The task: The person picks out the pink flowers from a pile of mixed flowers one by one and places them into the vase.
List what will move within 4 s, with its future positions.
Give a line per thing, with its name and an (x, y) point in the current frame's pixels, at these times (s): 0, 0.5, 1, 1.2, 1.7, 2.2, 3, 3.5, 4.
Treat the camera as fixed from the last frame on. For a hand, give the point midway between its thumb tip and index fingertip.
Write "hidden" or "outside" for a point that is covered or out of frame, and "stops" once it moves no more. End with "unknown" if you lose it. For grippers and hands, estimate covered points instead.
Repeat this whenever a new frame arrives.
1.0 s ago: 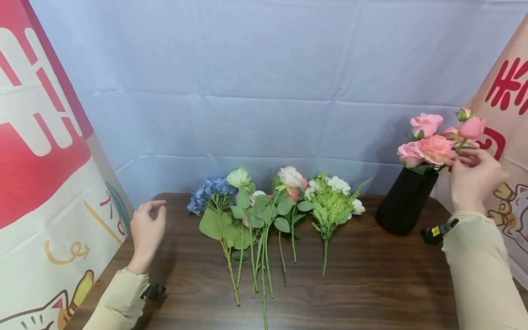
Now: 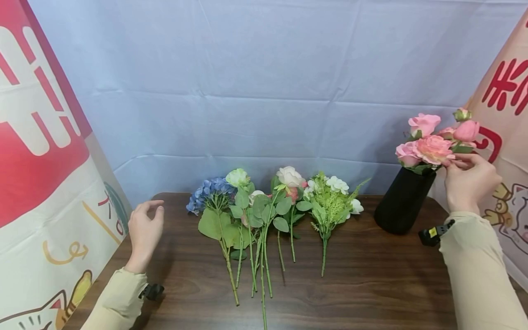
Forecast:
pink tulip: (466, 131) (472, 134) (489, 140) stops
left hand: (167, 204) (168, 203) (181, 197) (191, 193) (217, 190) (235, 191) (256, 194) (269, 195) (286, 196)
right hand: (461, 154) (469, 153) (486, 143) (479, 136) (445, 132) (405, 146) (362, 175) (352, 187) (347, 190)

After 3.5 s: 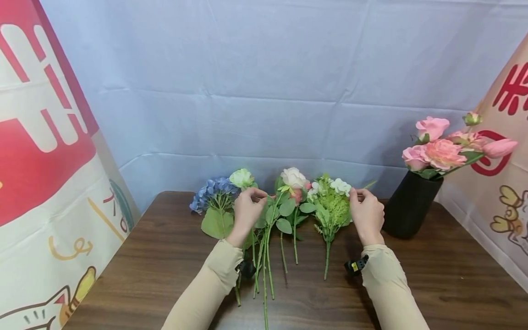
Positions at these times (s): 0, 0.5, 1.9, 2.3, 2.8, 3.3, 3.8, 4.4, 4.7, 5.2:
pink peony stem with two blooms and a bud: (296, 195) (296, 195) (296, 195) (296, 195) (296, 195) (296, 195) (295, 197) (291, 187) (288, 183) (284, 183)
cream white rose: (293, 179) (293, 179) (272, 176) (273, 177) (277, 180) (279, 177) (274, 177) (274, 171) (273, 168) (270, 184)
left hand: (272, 196) (289, 197) (285, 201) (284, 199) (288, 203) (294, 198) (291, 196) (289, 192) (290, 189) (289, 181)

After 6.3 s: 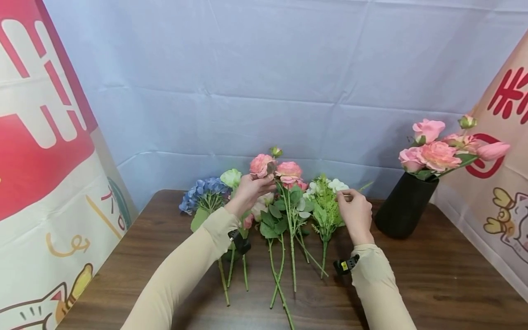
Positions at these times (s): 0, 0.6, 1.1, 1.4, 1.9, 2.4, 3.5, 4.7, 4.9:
pink peony stem with two blooms and a bud: (277, 176) (274, 175) (270, 171) (268, 169) (270, 165) (271, 167) (277, 168) (308, 153) (315, 149)
left hand: (278, 175) (275, 175) (270, 172) (268, 168) (269, 166) (272, 170) (281, 176) (237, 179) (233, 179)
right hand: (343, 191) (331, 186) (315, 185) (306, 186) (301, 183) (301, 186) (308, 182) (334, 167) (340, 163)

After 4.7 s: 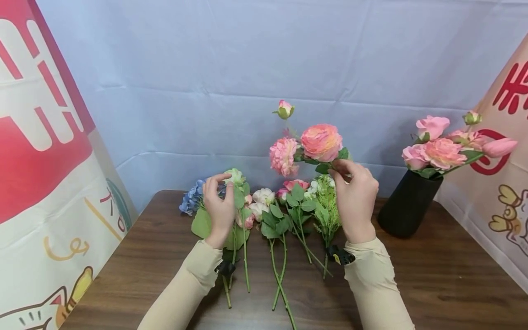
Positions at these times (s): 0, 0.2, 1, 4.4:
pink peony stem with two blooms and a bud: (309, 152) (316, 148) (365, 135) (476, 136)
left hand: (237, 179) (234, 179) (214, 184) (179, 201)
right hand: (336, 166) (343, 162) (387, 149) (472, 130)

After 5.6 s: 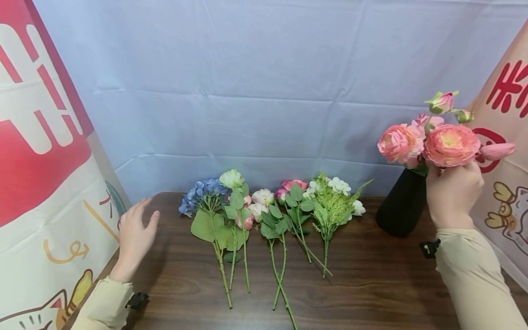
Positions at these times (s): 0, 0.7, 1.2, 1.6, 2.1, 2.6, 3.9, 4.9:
pink peony stem with two blooms and a bud: (433, 147) (430, 146) (431, 137) (454, 128) (435, 136) (422, 151) (429, 156) (429, 156)
left hand: (161, 205) (158, 205) (158, 205) (157, 205) (157, 205) (155, 204) (180, 196) (226, 186)
right hand: (446, 150) (447, 155) (452, 150) (461, 145) (455, 155) (439, 171) (434, 182) (378, 189)

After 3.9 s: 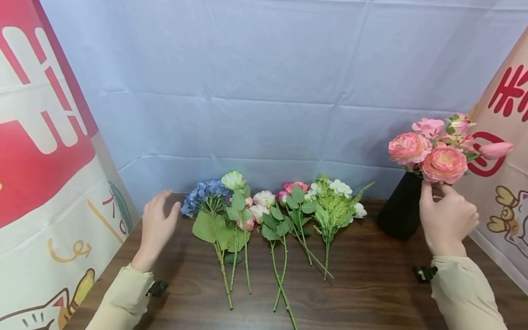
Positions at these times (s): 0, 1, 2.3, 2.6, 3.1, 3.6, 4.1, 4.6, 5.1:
left hand: (182, 197) (228, 188) (275, 184) (286, 185) (298, 194) (303, 199) (305, 206) (301, 207) (298, 205)
right hand: (435, 184) (379, 191) (349, 190) stops

